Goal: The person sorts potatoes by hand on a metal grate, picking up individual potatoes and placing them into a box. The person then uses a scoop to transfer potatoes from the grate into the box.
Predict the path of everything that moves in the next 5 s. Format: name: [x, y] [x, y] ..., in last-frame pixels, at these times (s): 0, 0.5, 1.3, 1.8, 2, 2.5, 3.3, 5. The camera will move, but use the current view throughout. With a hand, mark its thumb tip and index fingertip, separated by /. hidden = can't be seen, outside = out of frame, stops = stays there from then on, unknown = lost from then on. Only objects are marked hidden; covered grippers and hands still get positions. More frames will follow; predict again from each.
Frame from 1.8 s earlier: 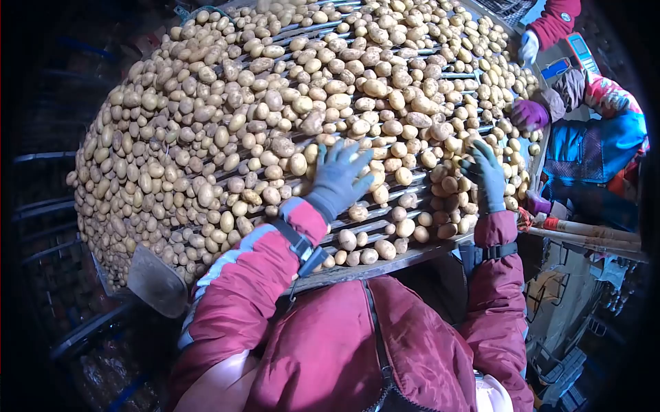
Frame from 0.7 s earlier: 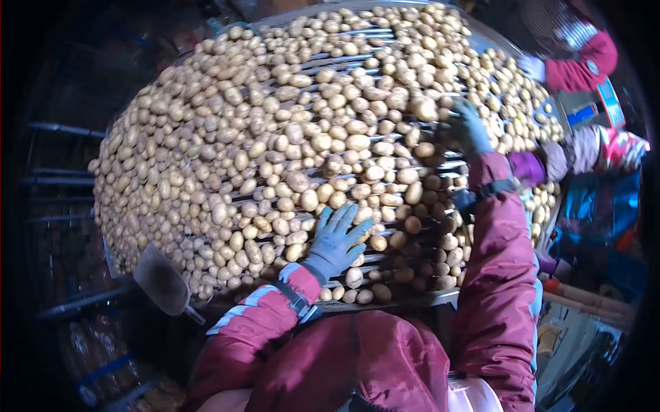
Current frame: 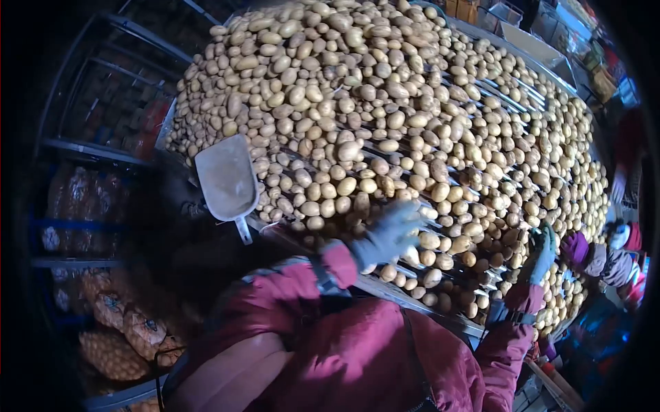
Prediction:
metal scoop: [228, 179] [234, 178] [495, 289] [516, 311] [519, 305] [513, 307] [511, 315] [535, 304]
small round potato: hidden hidden hidden hidden hidden hidden [508, 338] [522, 327]
left hand: [411, 235]/[417, 218] [217, 187]/[218, 180] [464, 231]/[470, 218] [479, 296]/[491, 287] [492, 247]/[496, 241] [502, 220]/[510, 215] [510, 252]/[511, 249] [493, 283]/[497, 275]
right hand: [545, 231]/[546, 222] [400, 223]/[396, 214] [465, 327]/[465, 319] [502, 345]/[499, 338] [508, 342]/[507, 333] [508, 347]/[502, 343] [505, 353]/[501, 348] [520, 338]/[514, 333]

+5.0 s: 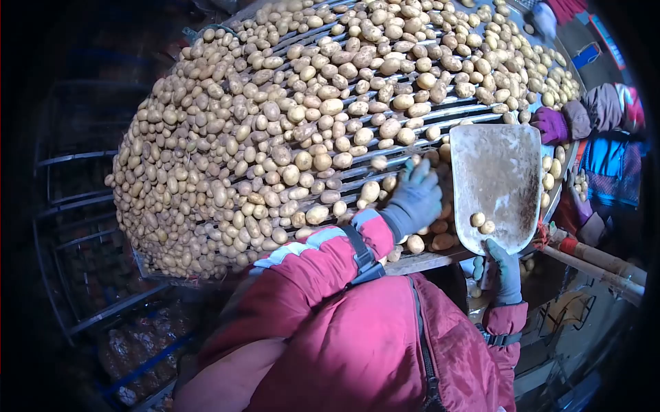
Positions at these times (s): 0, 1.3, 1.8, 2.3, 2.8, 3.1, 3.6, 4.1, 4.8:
metal scoop: [495, 187] [471, 196] [470, 200] [455, 190] [440, 190] [455, 187] [445, 185] stops
small round potato: [487, 228] [469, 228] [466, 231] [452, 220] [440, 218] [449, 212] [444, 212] stops
small round potato: [477, 219] [466, 215] [463, 220] [448, 208] [436, 205] [448, 199] [440, 200] stops
small oblong potato: hidden [427, 170] [488, 231] [466, 200] [455, 204] [465, 200] [458, 198] stops
small oval potato: hidden hidden [414, 166] [453, 189] [425, 191] [439, 191] [429, 192] [430, 191] [429, 187]
left hand: [423, 201]/[422, 191] [393, 165]/[392, 155] [395, 159]/[395, 148] [338, 150]/[336, 133] [365, 130]/[365, 109] [359, 169]/[360, 153] [355, 129]/[351, 120] [349, 104]/[353, 96] [367, 102]/[369, 98]
right hand: [491, 242]/[484, 239] [480, 251]/[475, 248] [478, 256]/[475, 249] [467, 246]/[463, 240] [457, 246]/[452, 241] [464, 242]/[458, 240] [462, 239]/[458, 235] stops

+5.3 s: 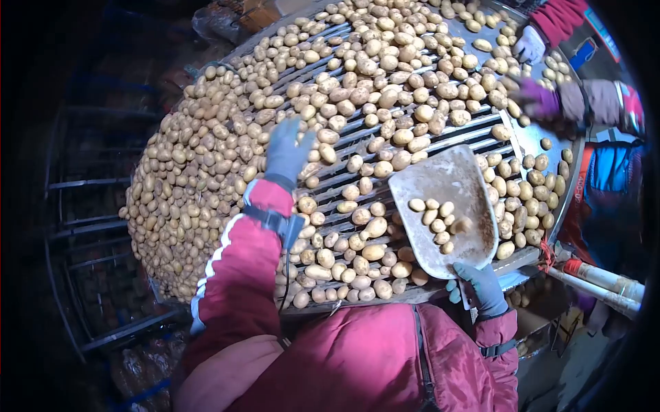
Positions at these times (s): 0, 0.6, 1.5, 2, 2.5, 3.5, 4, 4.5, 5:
metal scoop: [444, 211] [449, 207] [444, 211] [438, 221] [432, 220] [424, 219] [425, 220] [427, 219] [420, 212]
left hand: [320, 143]/[309, 127] [339, 183]/[332, 166] [348, 157]/[343, 148] [377, 187]/[376, 176] [348, 180]/[347, 171] [329, 153]/[324, 132] [314, 129]/[323, 113] [320, 118]/[323, 110] [349, 129]/[341, 128]
right hand: [458, 266]/[453, 263] [460, 263]/[455, 261] [459, 268]/[455, 262] [453, 275]/[451, 268] [447, 273]/[444, 268] [437, 273]/[435, 271] [438, 273]/[435, 270] [441, 272]/[438, 268] [436, 264]/[432, 263]

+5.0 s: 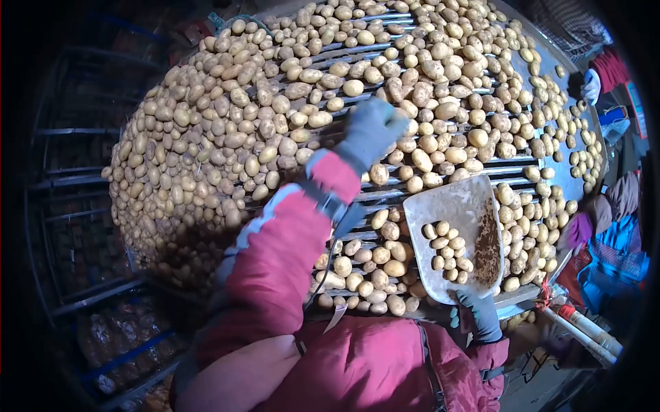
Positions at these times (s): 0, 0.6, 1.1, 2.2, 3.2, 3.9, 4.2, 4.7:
metal scoop: [455, 238] [453, 236] [453, 236] [465, 226] [432, 252] [489, 254] [494, 246] [440, 250]
left hand: [402, 133]/[390, 128] [336, 93]/[324, 69] [341, 95]/[335, 81] [394, 247]/[389, 213] [340, 194]/[340, 173] [414, 263]/[407, 231] [420, 264]/[420, 256] [351, 267]/[345, 238]
right hand: [462, 293]/[455, 291] [460, 291]/[454, 287] [458, 291]/[453, 286] [466, 279]/[457, 279] [439, 305]/[441, 297] [481, 306]/[475, 300] [485, 302]/[478, 297] [456, 300]/[450, 293]

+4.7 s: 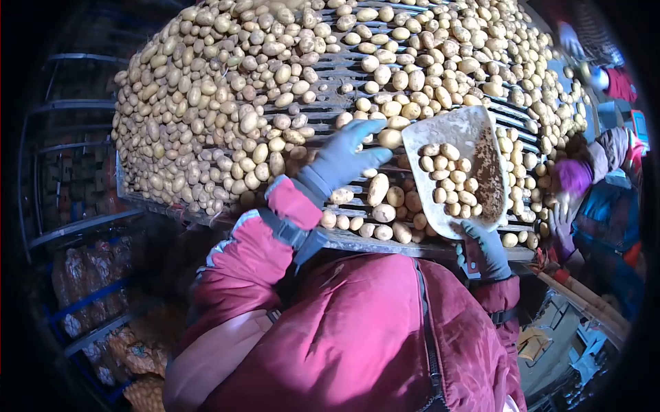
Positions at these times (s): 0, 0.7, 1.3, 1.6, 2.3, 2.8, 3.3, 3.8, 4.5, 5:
metal scoop: [456, 171] [457, 176] [458, 163] [456, 161] [430, 166] [432, 204] [451, 210] [463, 227] [424, 162] [389, 148]
left hand: [381, 151]/[376, 129] [294, 146]/[281, 130] [304, 176]/[287, 157] [309, 193]/[300, 173] [334, 174]/[338, 165] [376, 147]/[383, 140] [454, 316]/[482, 308] [330, 108]/[332, 88] [268, 142]/[255, 123] [272, 123]/[272, 113]
right hand: [469, 223]/[461, 220] [470, 225]/[459, 228] [468, 214]/[459, 211] [464, 211]/[456, 213] [431, 217]/[424, 217] [412, 249]/[406, 250] [414, 259]/[406, 260] [436, 266]/[426, 270] [414, 212]/[403, 215] [390, 201]/[387, 199]

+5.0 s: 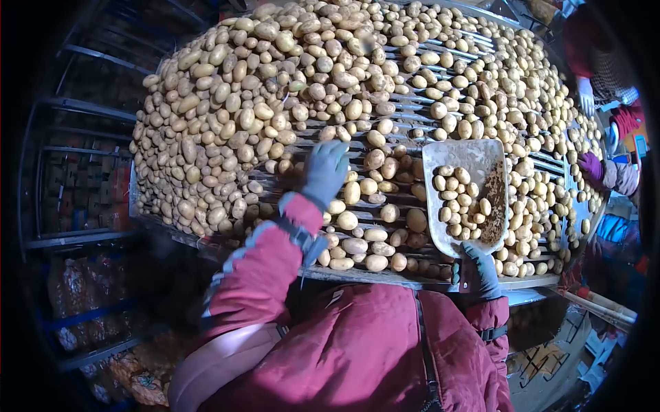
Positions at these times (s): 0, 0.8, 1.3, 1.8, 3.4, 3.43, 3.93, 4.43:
metal scoop: [465, 197] [447, 210] [452, 212] [477, 274] [520, 359] [523, 360] [559, 353] [531, 370]
left hand: [345, 162]/[345, 150] [342, 175]/[347, 165] [373, 159]/[377, 149] [525, 260]/[530, 248] [489, 271]/[507, 260] [489, 271]/[507, 260] [487, 275]/[506, 261] [492, 278]/[511, 264]
right hand: [467, 244]/[461, 242] [451, 257]/[446, 253] [450, 257]/[447, 264] [465, 303]/[458, 306] [491, 364]/[494, 364] [496, 364]/[499, 364] [544, 350]/[542, 353] [508, 387]/[507, 385]

